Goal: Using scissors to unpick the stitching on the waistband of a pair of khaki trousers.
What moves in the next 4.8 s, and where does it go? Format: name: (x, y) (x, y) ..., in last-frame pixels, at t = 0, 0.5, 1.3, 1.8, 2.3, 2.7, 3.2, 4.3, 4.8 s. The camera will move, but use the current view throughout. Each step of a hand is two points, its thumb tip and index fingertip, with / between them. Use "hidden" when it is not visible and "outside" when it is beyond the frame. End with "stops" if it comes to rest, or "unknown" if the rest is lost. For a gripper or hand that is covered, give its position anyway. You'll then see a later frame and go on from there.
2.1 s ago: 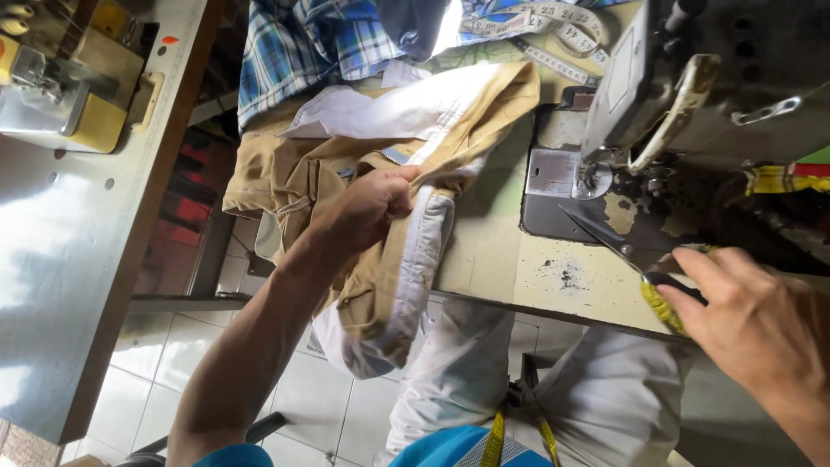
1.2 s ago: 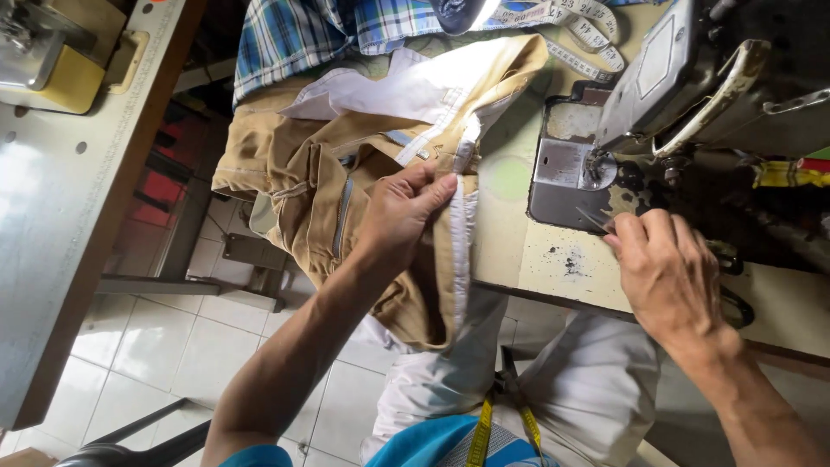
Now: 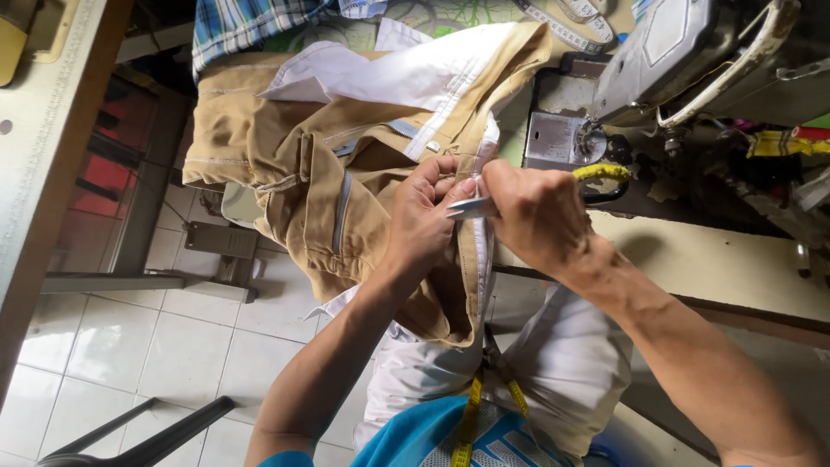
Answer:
khaki trousers with white lining: (370, 169) (365, 169) (374, 176) (373, 187) (371, 183) (371, 177) (364, 176) (356, 181) (362, 186)
large shears with yellow-wrapped handles: (545, 197) (545, 208) (545, 194) (550, 214) (535, 176) (577, 200) (573, 205) (553, 217) (542, 217)
left hand: (471, 181)/(471, 165) (470, 179)/(469, 165) (469, 193)/(470, 183) (494, 140)/(493, 140) (475, 148)/(478, 144) (475, 144)/(478, 139) (472, 143)/(476, 139) (484, 145)/(485, 138) (483, 146)/(478, 154)
right hand: (492, 193)/(495, 192) (503, 199)/(507, 200) (482, 155)/(495, 179) (505, 168)/(510, 185) (507, 145)/(504, 157) (547, 155)/(551, 147) (512, 192)/(517, 195) (501, 192)/(505, 213) (490, 196)/(494, 217)

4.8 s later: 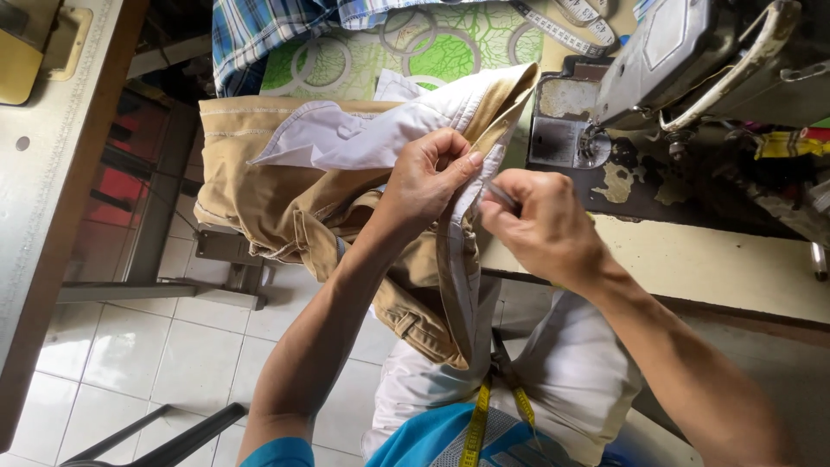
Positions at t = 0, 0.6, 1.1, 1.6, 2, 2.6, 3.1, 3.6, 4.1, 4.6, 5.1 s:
khaki trousers with white lining: (363, 195) (360, 197) (390, 198) (392, 202) (390, 200) (386, 205) (387, 206) (384, 210) (375, 202) (395, 185) (376, 215)
large shears with yellow-wrapped handles: (545, 223) (656, 215) (645, 219) (645, 219) (645, 219) (645, 219) (645, 219) (660, 229) (593, 207) (674, 203) (698, 253)
left hand: (483, 153)/(478, 161) (484, 199)/(479, 172) (517, 158)/(525, 149) (513, 173)/(518, 133) (504, 155)/(513, 116) (495, 188)/(501, 183) (515, 150)/(511, 158) (500, 151)/(495, 154) (498, 156)/(492, 159) (343, 205)/(343, 208) (539, 191)/(504, 185)
right hand: (490, 203)/(494, 224) (577, 189)/(591, 170) (503, 242)/(517, 211) (537, 223)/(530, 214) (540, 206)/(535, 213) (537, 228)/(538, 217) (574, 224)/(582, 207) (625, 194)/(620, 201) (535, 179)/(549, 195) (630, 175)/(619, 163) (488, 297)/(516, 289)

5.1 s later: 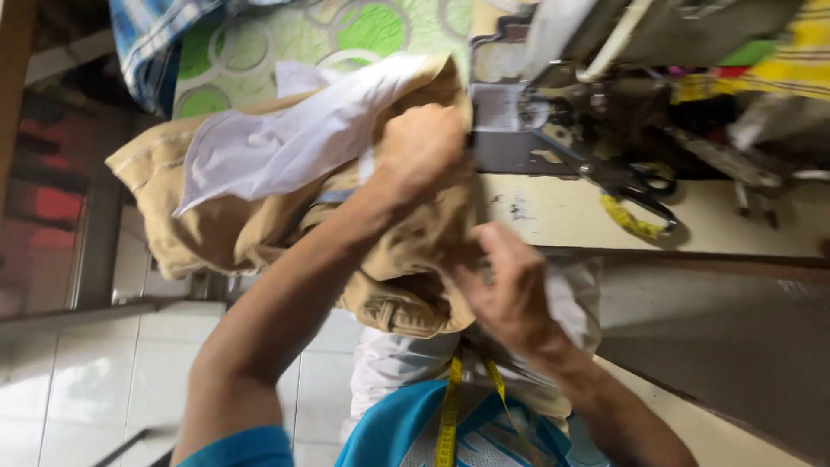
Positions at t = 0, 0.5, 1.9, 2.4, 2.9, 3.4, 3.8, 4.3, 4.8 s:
khaki trousers with white lining: (311, 195) (363, 388) (493, 315) (439, 326) (444, 325) (415, 277) (427, 231) (404, 223) (402, 230)
small thread snips with black loop: hidden hidden hidden hidden hidden hidden (526, 159) (443, 120) (442, 134)
left hand: (480, 154)/(446, 152) (153, 466)/outside (430, 246)/(428, 276) (422, 274)/(424, 278) (417, 248)/(435, 259) (395, 153)/(377, 139) (408, 119)/(407, 114) (411, 121)/(415, 126) (392, 136)/(405, 143)
right hand: (436, 265)/(463, 254) (572, 396)/(591, 403) (740, 193)/(746, 176) (660, 105)/(650, 98) (671, 140)/(651, 138) (532, 242)/(544, 231) (516, 175)/(528, 156) (416, 120)/(421, 121) (343, 114)/(333, 111)

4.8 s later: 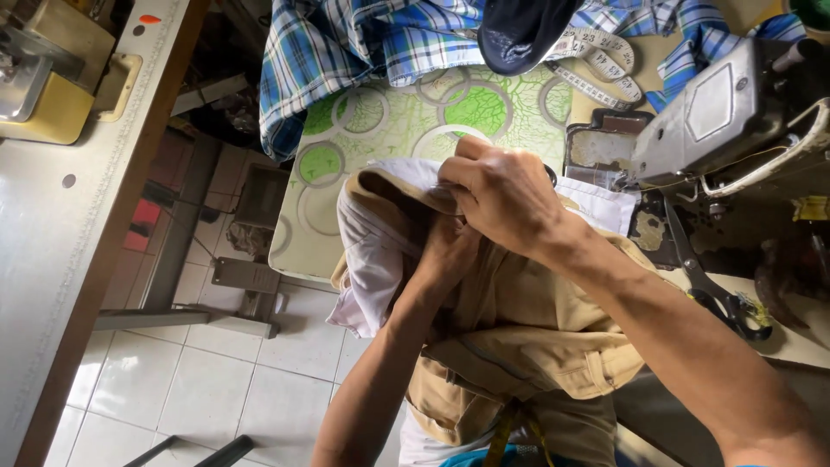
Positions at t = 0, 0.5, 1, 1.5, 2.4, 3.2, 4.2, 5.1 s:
khaki trousers with white lining: (486, 298) (490, 285) (488, 285) (492, 280) (494, 281) (492, 281) (493, 284) (504, 285)
small thread snips with black loop: (538, 219) (534, 230) (507, 217) (510, 201) (508, 203) (510, 204) (542, 217) (558, 243)
left hand: (480, 207)/(488, 213) (478, 182)/(489, 206) (480, 195)/(471, 181) (487, 191)/(479, 185) (491, 184)/(484, 188) (489, 181)/(482, 185) (482, 184)/(488, 195) (532, 197)/(515, 199)
right hand: (451, 192)/(442, 188) (532, 236)/(534, 254) (502, 199)/(502, 210) (500, 185)/(500, 191) (503, 192)/(500, 198) (501, 195)/(499, 198) (540, 176)/(527, 198) (554, 217)/(544, 221)

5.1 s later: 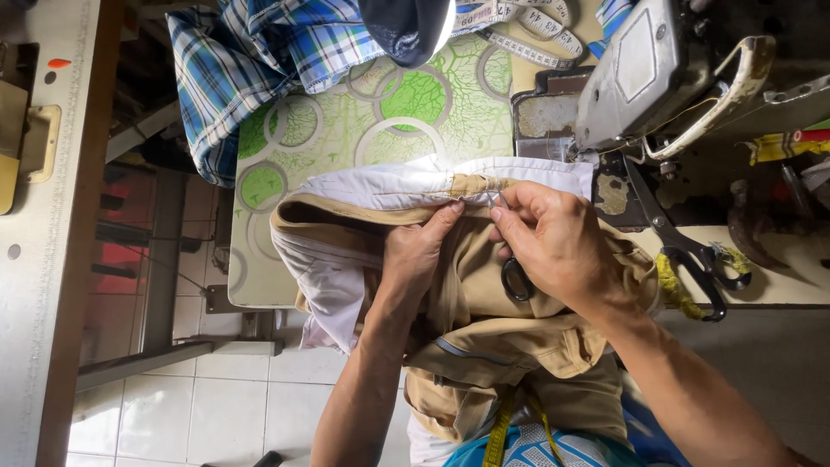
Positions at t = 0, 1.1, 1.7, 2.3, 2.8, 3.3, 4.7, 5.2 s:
small thread snips with black loop: (507, 240) (510, 237) (500, 236) (491, 234) (488, 233) (500, 234) (506, 235) (506, 237)
left hand: (473, 193)/(460, 195) (480, 189)/(458, 186) (474, 190)/(451, 184) (486, 187)/(466, 181) (479, 187)/(464, 181) (477, 185)/(459, 179) (459, 178)/(429, 166) (457, 178)/(447, 178)
right hand: (497, 213)/(489, 218) (502, 211)/(492, 215) (488, 211)/(484, 221) (487, 201)/(482, 207) (485, 197)/(478, 210) (489, 201)/(483, 213) (495, 205)/(488, 212) (495, 208)/(489, 215)

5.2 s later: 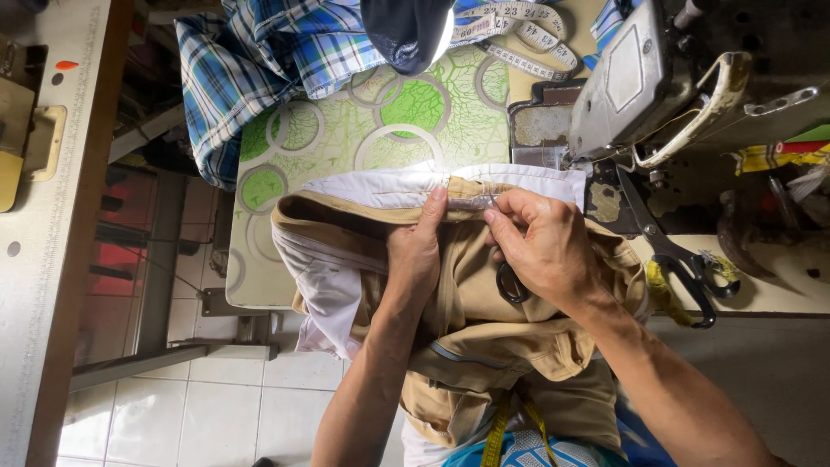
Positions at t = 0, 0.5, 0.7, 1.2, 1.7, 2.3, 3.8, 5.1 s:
left hand: (455, 185)/(445, 185) (476, 196)/(460, 190) (475, 202)/(460, 193) (473, 200)/(463, 191) (475, 200)/(462, 194) (474, 203)/(459, 190) (471, 199)/(454, 200) (472, 200)/(458, 198)

